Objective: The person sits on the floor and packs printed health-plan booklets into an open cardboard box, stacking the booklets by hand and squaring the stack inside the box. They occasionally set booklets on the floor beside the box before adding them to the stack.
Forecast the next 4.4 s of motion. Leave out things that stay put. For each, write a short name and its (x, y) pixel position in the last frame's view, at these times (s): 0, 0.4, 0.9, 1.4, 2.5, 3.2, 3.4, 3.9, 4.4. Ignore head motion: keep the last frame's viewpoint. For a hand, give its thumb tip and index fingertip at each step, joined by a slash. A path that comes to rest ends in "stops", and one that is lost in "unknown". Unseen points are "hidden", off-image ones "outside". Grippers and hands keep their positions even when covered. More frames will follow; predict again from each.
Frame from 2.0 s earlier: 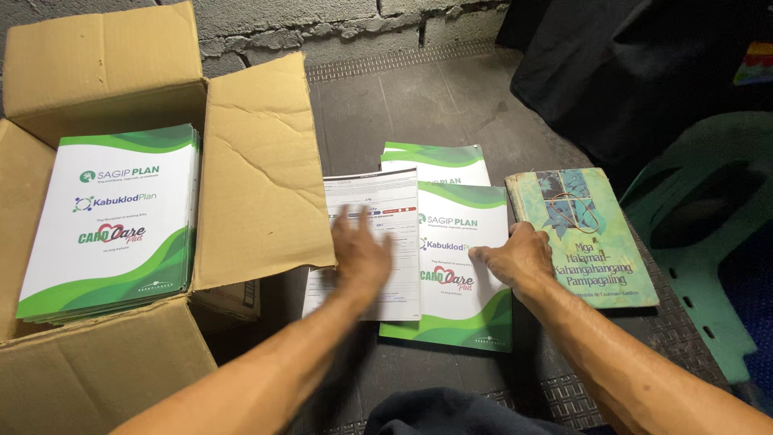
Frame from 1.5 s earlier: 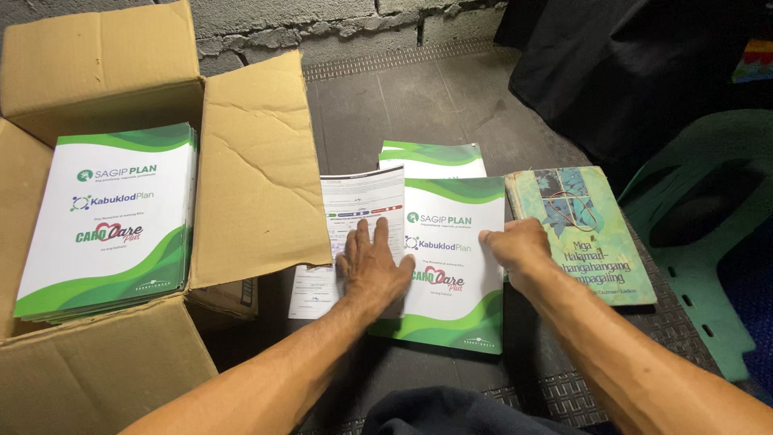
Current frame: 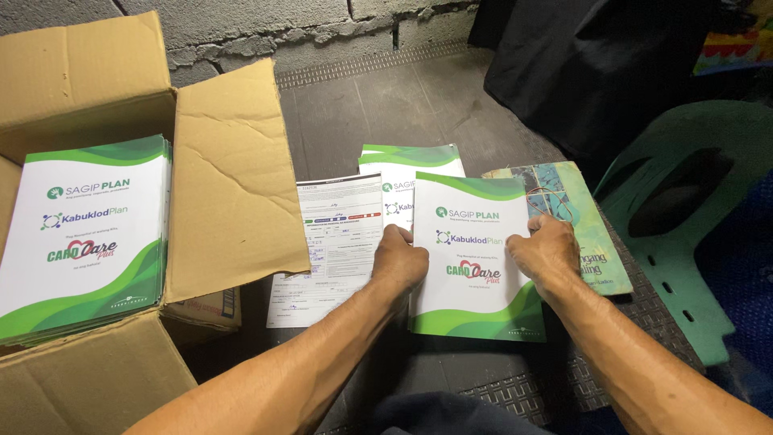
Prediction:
green and white health-plan booklet: (475, 256) (473, 243) (420, 177) (231, 136) (105, 205) (105, 208) (90, 216) stops
left hand: (418, 257)/(409, 241) (423, 237)/(427, 223) (361, 169)/(357, 160) (176, 145)/(176, 131) (63, 220)/(62, 208) (69, 215)/(56, 206) (66, 192)/(35, 181) (249, 160)/(250, 157) (433, 229)/(427, 231)
right hand: (513, 245)/(532, 225) (518, 233)/(532, 228) (492, 167)/(489, 166) (326, 136)/(336, 107) (163, 209)/(181, 176) (157, 203)/(168, 166) (164, 180)/(174, 155) (331, 177)/(341, 163) (470, 241)/(491, 216)

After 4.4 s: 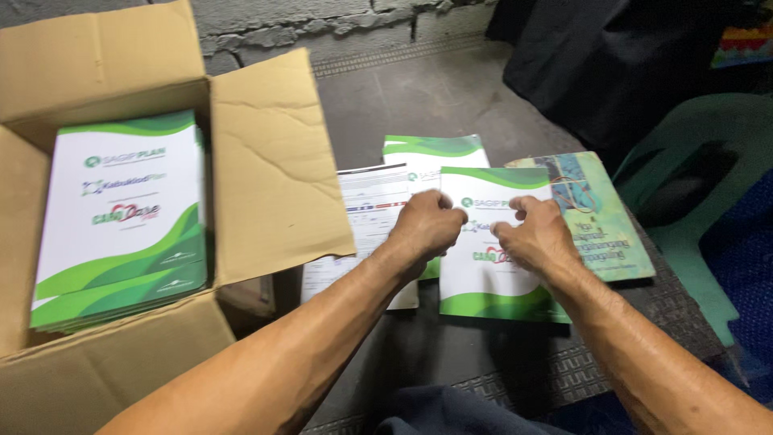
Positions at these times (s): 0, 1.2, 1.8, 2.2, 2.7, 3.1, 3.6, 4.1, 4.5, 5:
green and white health-plan booklet: (499, 243) (499, 242) (499, 203) (489, 182) (408, 136) (292, 121) (150, 178) (132, 185) (142, 186) (142, 184)
left hand: (464, 217)/(457, 219) (447, 243)/(451, 236) (453, 199)/(456, 182) (430, 174)/(436, 158) (338, 137)/(343, 122) (225, 125)/(222, 110) (94, 191)/(93, 181) (82, 210)/(90, 195) (92, 199)/(94, 187) (89, 198)/(89, 186)
right hand: (497, 230)/(517, 206) (517, 258)/(555, 225) (539, 202)/(561, 195) (539, 172)/(549, 173) (479, 129)/(487, 131) (377, 116)/(382, 116) (233, 170)/(243, 143) (192, 194)/(212, 167) (191, 201)/(212, 175) (194, 204)/(215, 170)

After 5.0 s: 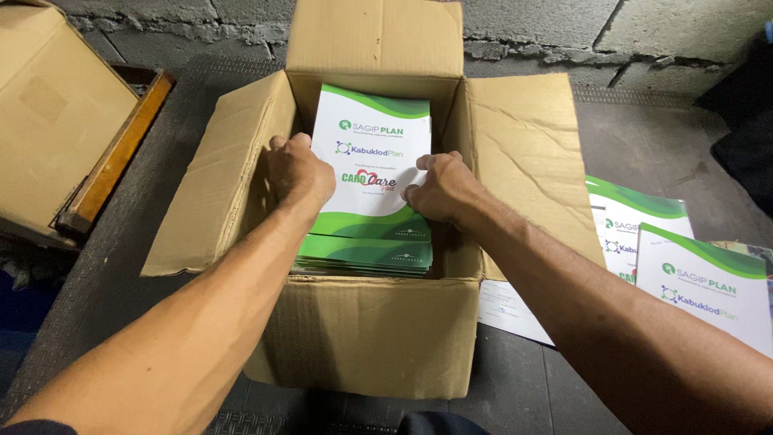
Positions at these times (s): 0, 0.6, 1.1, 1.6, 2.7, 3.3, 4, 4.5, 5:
green and white health-plan booklet: (705, 317) (705, 317) (705, 317) (705, 317) (705, 317) (706, 328) (739, 277) (684, 208) (517, 171)
left hand: (313, 162)/(312, 151) (397, 153)/(396, 145) (536, 178)/(534, 169) (629, 239)/(616, 231) (632, 298)/(607, 297) (628, 300)/(613, 297) (668, 248)/(659, 236) (599, 180)/(587, 155) (438, 154)/(430, 128)
right hand: (405, 194)/(422, 166) (475, 167)/(469, 159) (603, 203)/(594, 188) (669, 254)/(660, 239) (692, 341)/(732, 322) (700, 338)/(744, 322) (757, 288)/(748, 287) (722, 237)/(714, 235) (583, 182)/(583, 184)

